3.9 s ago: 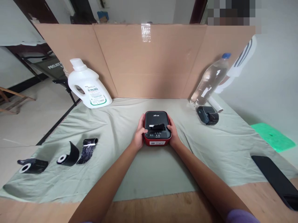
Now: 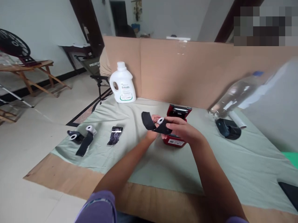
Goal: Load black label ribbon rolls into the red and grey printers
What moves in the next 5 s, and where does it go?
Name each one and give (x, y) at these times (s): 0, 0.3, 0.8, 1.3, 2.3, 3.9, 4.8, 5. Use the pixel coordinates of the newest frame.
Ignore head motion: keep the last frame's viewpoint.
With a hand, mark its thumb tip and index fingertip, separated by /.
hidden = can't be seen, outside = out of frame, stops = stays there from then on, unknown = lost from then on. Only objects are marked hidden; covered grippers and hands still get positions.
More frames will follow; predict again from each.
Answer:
red and black label printer: (177, 127) (183, 124) (181, 124) (181, 126) (177, 130) (124, 104) stops
black label ribbon roll: (158, 124) (190, 129) (181, 132) (185, 133) hidden hidden hidden hidden
left hand: (164, 121)/(162, 117) (182, 139)/(183, 129) (180, 141)/(181, 140) (183, 144)/(182, 144) (168, 125)/(168, 121) (119, 103)/(122, 99) (174, 157)/(176, 146) (177, 168)/(179, 153)
right hand: (166, 125)/(160, 125) (183, 120)/(179, 121) (177, 125)/(172, 123) (190, 113)/(188, 108) (188, 129)/(188, 121) unknown

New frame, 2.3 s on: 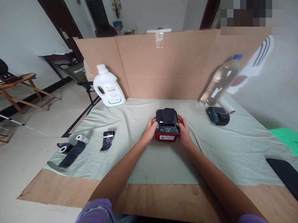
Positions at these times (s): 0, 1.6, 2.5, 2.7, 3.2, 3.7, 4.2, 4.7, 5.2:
red and black label printer: (167, 125) (112, 108) stops
small dark grey label printer: (218, 116) (218, 116) (216, 116) (216, 116) (164, 123) (161, 124) (163, 127) stops
left hand: (158, 122)/(157, 118) (106, 108)/(108, 103) (166, 152)/(168, 141) (170, 162)/(172, 147) (169, 166)/(171, 151) (169, 167)/(172, 151) (168, 165)/(171, 152) (156, 123)/(157, 123) (158, 125)/(156, 125)

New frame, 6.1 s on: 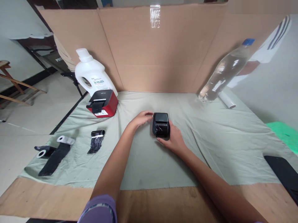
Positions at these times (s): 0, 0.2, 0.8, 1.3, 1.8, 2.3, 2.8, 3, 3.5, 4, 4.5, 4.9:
black label ribbon roll: (61, 149) (61, 149) (61, 149) (61, 149) (61, 149) (61, 149) (61, 149) (61, 149) (50, 133) (146, 119) (162, 111) (159, 112)
glossy black label ribbon roll: hidden hidden (161, 125) (161, 126) (142, 118) (75, 148) stops
left hand: (153, 119)/(155, 115) (154, 118)/(156, 109) (156, 109)/(154, 113) (160, 122)/(164, 118) (140, 117)/(141, 111) (80, 141)/(74, 142) (46, 145)/(48, 142) (42, 144)/(45, 141) (56, 137)/(57, 128) (145, 123)/(149, 112) (168, 115)/(163, 107) (161, 116)/(155, 107)
right hand: (158, 137)/(167, 119) (157, 137)/(166, 120) (156, 137)/(167, 120) (155, 138)/(167, 120) (156, 138)/(168, 120) (158, 135)/(168, 119) (159, 134)/(168, 119) (159, 134)/(168, 119) (157, 132)/(161, 119) (146, 114)/(143, 112) (170, 98)/(161, 98) (159, 112)/(160, 108)

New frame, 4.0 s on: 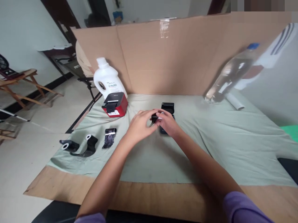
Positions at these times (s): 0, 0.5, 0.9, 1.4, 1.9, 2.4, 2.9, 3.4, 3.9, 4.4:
black label ribbon roll: (156, 118) (170, 111) (168, 112) (168, 124) (167, 122) (169, 121) hidden hidden hidden hidden
left hand: (155, 122)/(158, 112) (176, 115)/(171, 108) (169, 116)/(164, 108) (156, 114)/(149, 112) (166, 138)/(170, 120) (169, 131)/(170, 124) (167, 133)/(170, 127) (160, 117)/(161, 114) (162, 121)/(161, 116) (163, 121)/(162, 116)
right hand: (156, 113)/(153, 112) (178, 99)/(169, 99) (168, 112)/(168, 109) (172, 120)/(166, 116) (171, 117)/(168, 115) (172, 108)/(175, 106) (173, 119)/(173, 115) (172, 119)/(171, 114) stops

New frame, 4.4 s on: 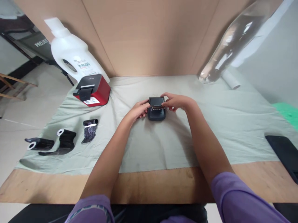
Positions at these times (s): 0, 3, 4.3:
red and black label printer: (93, 90) (91, 91) (164, 111)
small dark grey label printer: (156, 108) (223, 95) (223, 95)
left hand: (151, 107)/(150, 100) (80, 89)/(83, 90) (155, 121)/(146, 104)
right hand: (162, 105)/(160, 99) (98, 106)/(104, 86) (166, 129)/(171, 110)

